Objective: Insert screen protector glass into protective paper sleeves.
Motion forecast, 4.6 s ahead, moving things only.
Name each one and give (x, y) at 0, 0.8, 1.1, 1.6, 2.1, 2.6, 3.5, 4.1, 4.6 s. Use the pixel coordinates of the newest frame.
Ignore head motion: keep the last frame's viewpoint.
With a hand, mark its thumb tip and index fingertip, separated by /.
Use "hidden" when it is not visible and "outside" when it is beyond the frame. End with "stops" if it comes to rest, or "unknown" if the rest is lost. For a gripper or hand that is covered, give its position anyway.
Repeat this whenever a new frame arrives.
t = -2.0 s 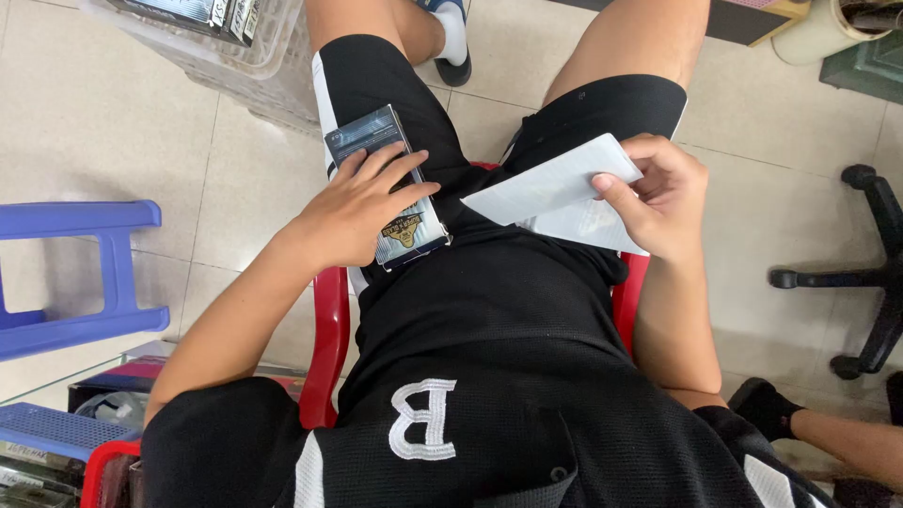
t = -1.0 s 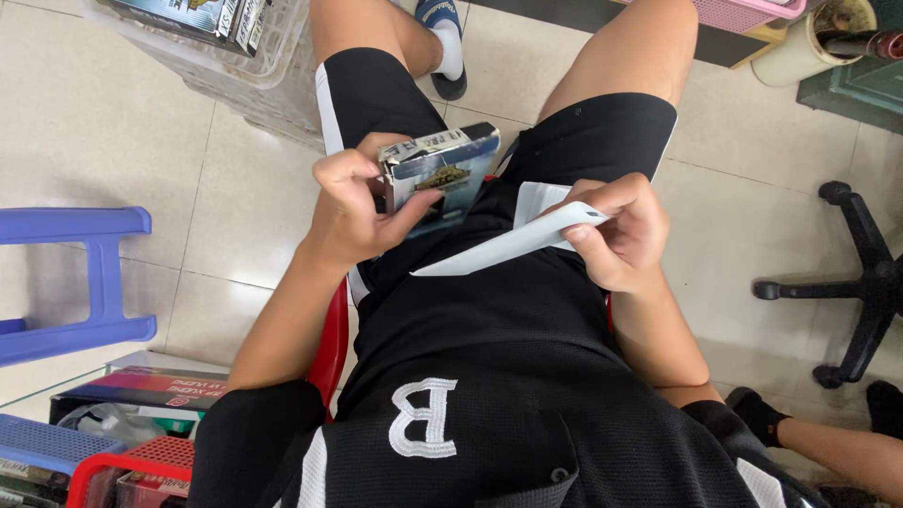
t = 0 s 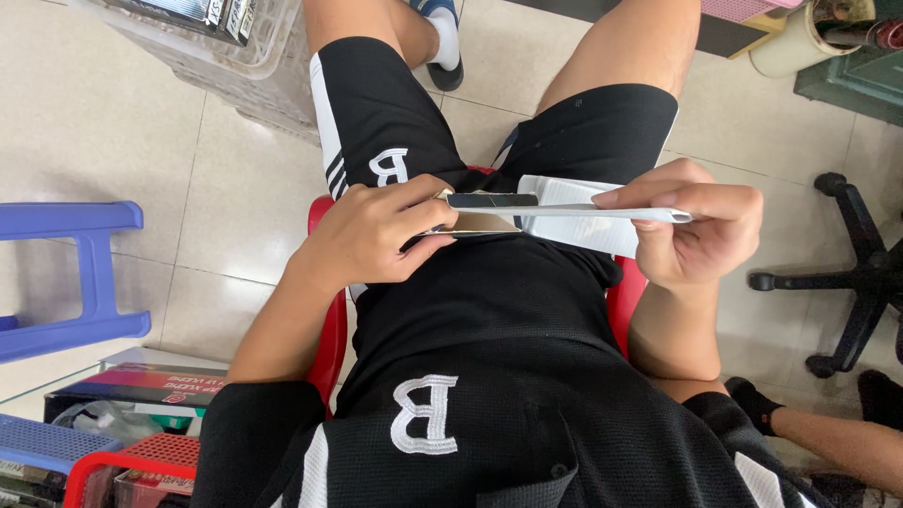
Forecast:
screen protector box with gorilla logo: (463, 219) (475, 213) (475, 206) (428, 213) (470, 211) (376, 286) stops
white paper sleeve: (564, 212) (499, 205) (494, 204) hidden hidden hidden hidden hidden hidden
white paper sleeve: (590, 226) (590, 226) (590, 226) (599, 209) (610, 215) (638, 181) (546, 229) stops
left hand: (452, 240)/(442, 222) (457, 238)/(438, 199) (454, 229)/(439, 182) (444, 189)/(456, 145) (456, 190)/(463, 151) (510, 202)/(512, 160) (546, 273)/(591, 190) stops
right hand: (643, 205)/(681, 195) (509, 211)/(509, 177) (549, 229)/(551, 172) (619, 225)/(678, 153) (657, 210)/(674, 184) (700, 168)/(745, 149) (595, 207)/(619, 189) (591, 191)/(622, 182) (619, 194)/(629, 189)

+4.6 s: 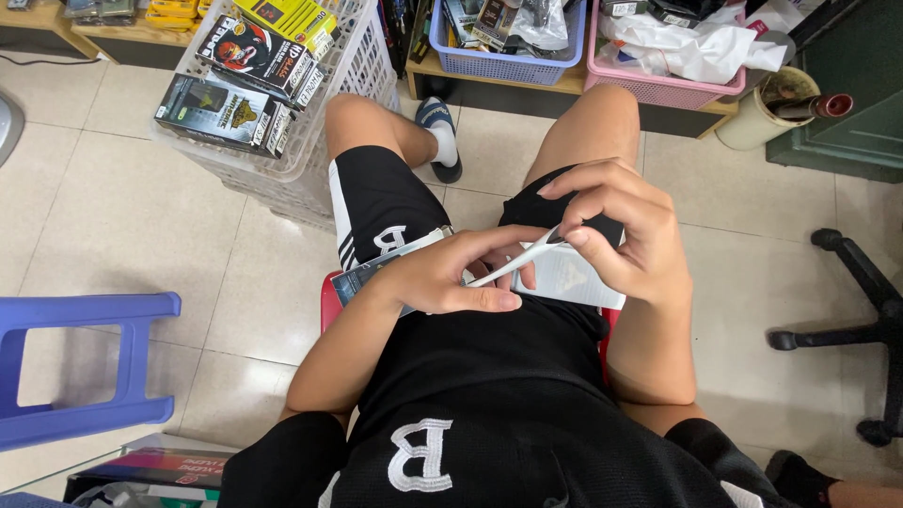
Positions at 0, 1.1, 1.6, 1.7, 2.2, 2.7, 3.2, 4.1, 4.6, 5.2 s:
white paper sleeve: (515, 262) (471, 192) (471, 200) (445, 182) (384, 149) (390, 159) (442, 179) (491, 214) (493, 228) (506, 219)
black glass screen protector: (555, 233) (600, 257) (502, 233) (485, 217) (442, 190) (453, 191) (496, 218) (527, 243) (541, 232) (680, 184)
left hand: (514, 305)/(552, 237) (473, 219)/(517, 190) (458, 230)/(531, 230) (432, 208)/(526, 212) (382, 175)/(473, 144) (396, 179)/(475, 177) (446, 203)/(511, 205) (488, 237)/(546, 237) (505, 228)/(516, 209) (507, 225)/(497, 185)
right hand: (565, 232)/(572, 227) (688, 195)/(672, 188) (556, 194)/(562, 146) (538, 230)/(557, 139) (451, 352)/(414, 295) (463, 348)/(424, 267) (536, 308)/(474, 213) (571, 218)/(574, 160) (573, 216)/(584, 207) (774, 180)/(796, 161)

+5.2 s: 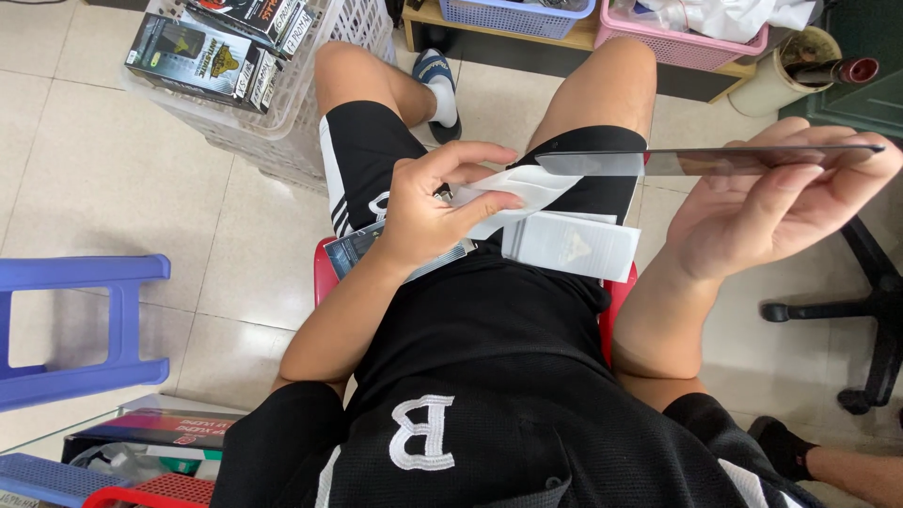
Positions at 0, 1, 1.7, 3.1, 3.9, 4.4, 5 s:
screen protector box with gorilla logo: (378, 251) (378, 251) (378, 251) (383, 270) (418, 243) (441, 254) (428, 228)
white paper sleeve: (515, 195) (495, 188) (498, 184) (474, 244) (516, 259) (471, 275) (433, 247)
black glass screen protector: (705, 161) (572, 158) hidden hidden hidden hidden hidden
left hand: (514, 200)/(506, 156) (502, 185)/(495, 172) (506, 190)/(503, 167) (420, 274)/(408, 249) (435, 270)/(398, 263) (446, 276)/(416, 263) (420, 259)/(377, 176)
right hand: (813, 160)/(838, 139) (655, 139)/(681, 133) (509, 196)/(520, 152) (533, 235)/(549, 219) (560, 262)/(588, 253) (494, 291)/(501, 256) (602, 230)/(613, 199)

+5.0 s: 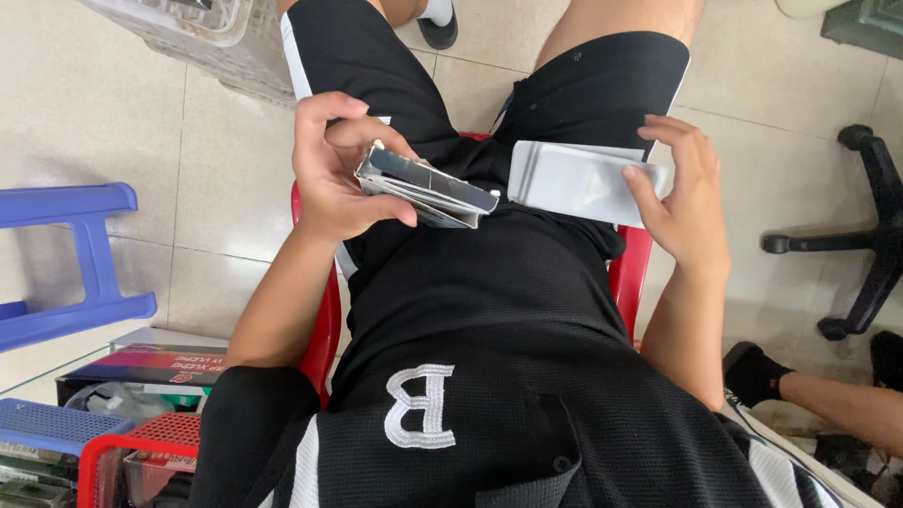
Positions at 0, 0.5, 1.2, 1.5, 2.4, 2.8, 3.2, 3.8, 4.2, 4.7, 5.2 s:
screen protector box with gorilla logo: (426, 186) (436, 211) (405, 187) (345, 263) stops
white paper sleeve: (593, 185) (593, 181) (630, 181) (612, 173) (531, 208) (533, 220) (537, 228) (525, 206) (532, 206) (517, 207) (519, 192)
left hand: (415, 217)/(357, 111) (425, 236)/(422, 178) (439, 176)/(423, 119) (479, 185)/(474, 112) (529, 258)/(566, 198) (519, 265)/(556, 204) (512, 249)/(543, 201) (510, 231)/(546, 181) (508, 230)/(545, 180) (506, 234)/(538, 184) (505, 220)/(537, 168)
right hand: (625, 174)/(645, 138) (612, 197)/(654, 143) (669, 182)/(700, 149) (674, 163)/(720, 126) (601, 187)/(614, 174) (597, 220)/(603, 202) (633, 254)/(647, 227) (604, 216)/(615, 194) (606, 223)/(620, 200) (598, 196)/(597, 186) (590, 182)/(600, 174)

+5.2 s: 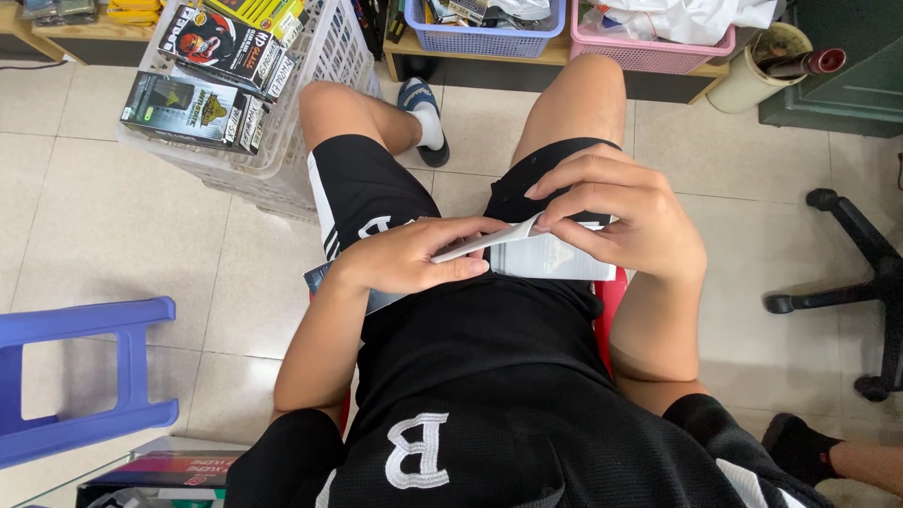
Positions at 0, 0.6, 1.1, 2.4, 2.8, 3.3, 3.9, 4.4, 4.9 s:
white paper sleeve: (488, 241) (494, 231) (502, 214) (359, 126) (388, 146) (457, 163) (502, 185) (496, 202) (498, 215)
black glass screen protector: (540, 222) (562, 211) (514, 253) (423, 182) (454, 200) (502, 233) (538, 208) (612, 202) (668, 188)
left hand: (484, 268)/(509, 228) (482, 268)/(507, 224) (477, 258)/(548, 229) (360, 165)/(436, 121) (395, 184)/(464, 162) (458, 210)/(536, 221) (501, 228)/(510, 209) (469, 203)/(469, 191) (478, 220)/(479, 195)
right hand: (545, 230)/(548, 221) (591, 199)/(607, 185) (554, 202)/(557, 194) (453, 353)/(409, 281) (520, 300)/(436, 218) (589, 234)/(492, 150) (563, 184)/(573, 162) (690, 171)/(709, 139) (781, 180)/(789, 157)

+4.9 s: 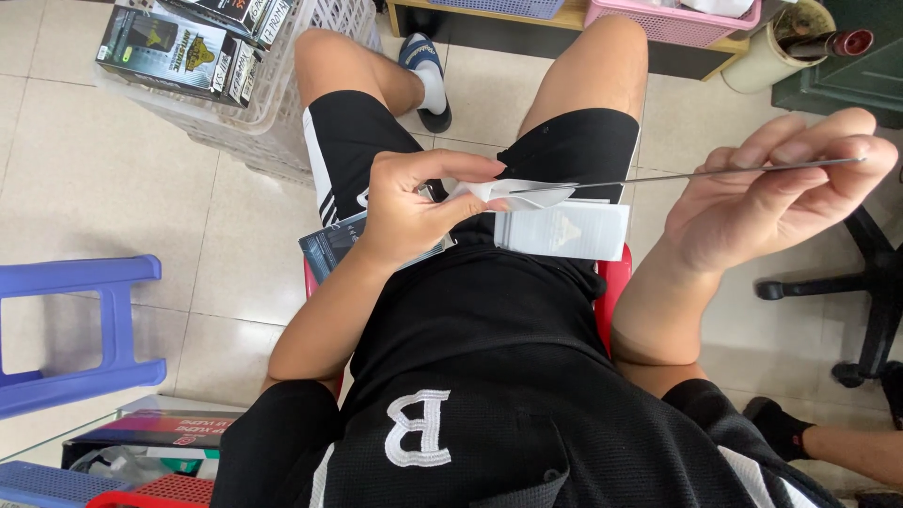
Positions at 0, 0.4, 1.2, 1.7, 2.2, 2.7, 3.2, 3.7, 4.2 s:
screen protector box with gorilla logo: (353, 243) (353, 243) (353, 243) (353, 243) (385, 229) (374, 234) (393, 214) (396, 222) (423, 249)
white paper sleeve: (511, 193) (503, 203) (482, 185) (493, 182) (489, 190) (488, 206) (523, 250) (510, 267) (460, 281)
black glass screen protector: (691, 175) (649, 162) (527, 169) hidden hidden hidden hidden hidden hidden
left hand: (489, 197)/(492, 170) (503, 205)/(502, 181) (485, 184)/(481, 170) (498, 192)/(493, 167) (436, 254)/(406, 191) (429, 265)/(421, 175) (441, 258)/(415, 180) (446, 268)/(432, 214) (448, 305)/(425, 209)
right hand: (816, 174)/(824, 150) (735, 160)/(778, 128) (555, 178)/(565, 167) (493, 194)/(496, 143) (503, 207)/(507, 196) (502, 221)/(506, 211) (535, 251)/(553, 254) (519, 288)/(534, 267) (525, 358)/(542, 273)

